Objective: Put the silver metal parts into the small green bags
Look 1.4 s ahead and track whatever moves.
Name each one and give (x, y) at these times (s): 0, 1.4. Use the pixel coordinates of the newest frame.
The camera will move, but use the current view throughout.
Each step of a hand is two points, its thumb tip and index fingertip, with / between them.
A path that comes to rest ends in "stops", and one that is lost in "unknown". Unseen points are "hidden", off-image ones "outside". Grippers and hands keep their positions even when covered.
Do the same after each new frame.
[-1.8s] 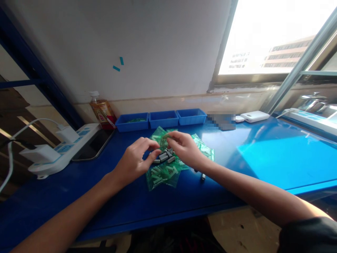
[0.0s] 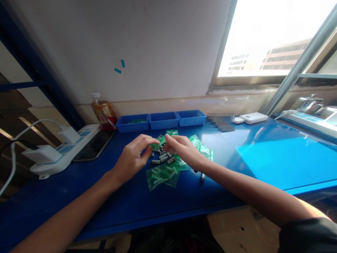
small green plastic bag: (159, 143) (133, 91)
left hand: (154, 148)/(159, 144) (147, 151)/(150, 148)
right hand: (164, 138)/(163, 149) (143, 100)/(142, 101)

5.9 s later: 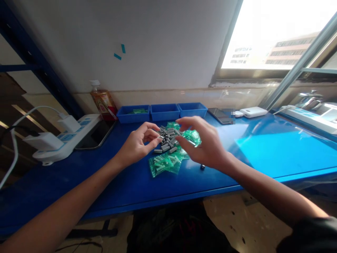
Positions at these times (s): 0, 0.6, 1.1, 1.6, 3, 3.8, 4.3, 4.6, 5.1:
left hand: (161, 141)/(158, 133) (160, 142)/(160, 136) (158, 147)/(158, 148) (162, 145)/(162, 139) (162, 138)/(151, 138) (162, 138)/(163, 148) (160, 139)/(160, 144) (165, 140)/(167, 139) (162, 140)/(163, 137)
right hand: (174, 139)/(170, 130) (176, 115)/(178, 118) (172, 137)/(172, 131) (164, 140)/(166, 142) (162, 143)/(160, 138) (163, 140)/(163, 142) (161, 141)/(162, 143) (161, 140)/(165, 140) (166, 140)/(162, 141)

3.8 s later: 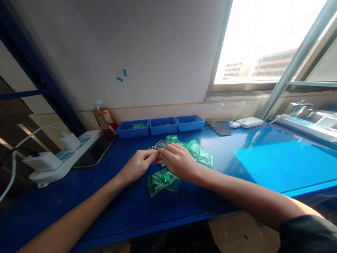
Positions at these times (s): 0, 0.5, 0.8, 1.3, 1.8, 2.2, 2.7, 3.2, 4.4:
small silver metal part: hidden hidden hidden hidden hidden (155, 150) (162, 153) (162, 156) hidden
left hand: (161, 154)/(162, 164) (159, 155)/(159, 160) (164, 156)/(166, 155) (161, 156)/(162, 152) (152, 164)/(153, 159) (155, 158)/(154, 151) (163, 156)/(163, 151) (162, 158)/(160, 155) (148, 149)/(145, 143)
right hand: (162, 156)/(162, 158) (160, 157)/(161, 158) (160, 156)/(164, 155) (165, 156)/(161, 157) (166, 154)/(165, 152) (162, 160)/(160, 153) (163, 157)/(162, 156) (162, 158)/(163, 158) (181, 140)/(185, 128)

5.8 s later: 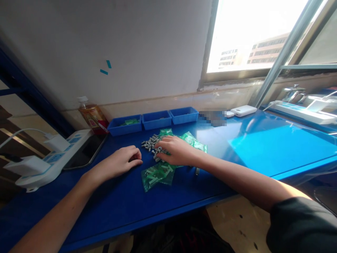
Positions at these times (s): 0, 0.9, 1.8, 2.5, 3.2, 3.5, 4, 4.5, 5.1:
small silver metal part: hidden hidden hidden hidden hidden hidden (145, 146) (152, 149) (153, 145)
left hand: (143, 161)/(139, 162) (144, 149)/(149, 142) (140, 149)/(149, 145) (149, 155)/(152, 148) (150, 147)/(152, 157) (144, 150)/(148, 142) (143, 148)/(145, 147) (154, 149)/(148, 153) (154, 150)/(153, 145)
right hand: (157, 155)/(155, 149) (157, 148)/(158, 147) (156, 151)/(157, 150) (155, 149)/(157, 152) (153, 150)/(155, 150) (171, 114)/(173, 108) (164, 142)/(164, 136) (152, 154)/(155, 151) (156, 148)/(154, 148)

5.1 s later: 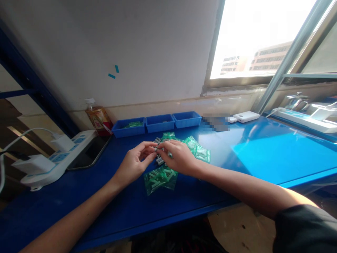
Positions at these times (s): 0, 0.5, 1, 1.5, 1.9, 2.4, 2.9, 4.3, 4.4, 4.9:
small silver metal part: hidden hidden hidden (152, 149) (156, 154) (155, 150) (157, 153) stops
left hand: (158, 154)/(157, 148) (157, 154)/(158, 155) (147, 160)/(148, 155) (151, 157)/(151, 148) (157, 159)/(156, 150) (156, 154)/(155, 150) (157, 158)/(157, 154) stops
right hand: (159, 152)/(157, 151) (158, 156)/(157, 153) (187, 123)/(190, 119) (159, 159)/(155, 151) (157, 161)/(158, 160) (157, 158)/(158, 154) (160, 154)/(159, 153) (158, 153)/(160, 155) stops

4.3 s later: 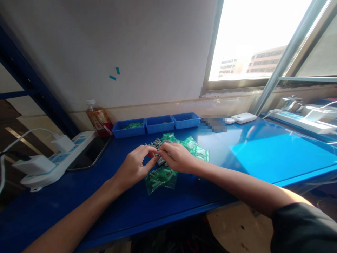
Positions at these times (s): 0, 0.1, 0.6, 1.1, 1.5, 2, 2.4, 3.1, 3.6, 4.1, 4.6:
small silver metal part: hidden hidden hidden hidden hidden (154, 151) (159, 154) stops
left hand: (158, 158)/(157, 155) (157, 158)/(156, 154) (158, 159)/(156, 156) (156, 153)/(157, 156) (147, 153)/(149, 149) (153, 153)/(152, 152) (161, 158)/(160, 157) (161, 159)/(162, 162) (161, 161)/(162, 160) (162, 160)/(161, 162) (161, 159)/(161, 159)
right hand: (159, 153)/(160, 156) (159, 153)/(161, 156) (159, 153)/(161, 157) (160, 153)/(159, 153) (188, 121)/(190, 117) (164, 153)/(162, 147) (161, 161)/(156, 157) (162, 157)/(161, 157) (162, 158)/(161, 157) (163, 158)/(161, 157) (165, 157)/(160, 156)

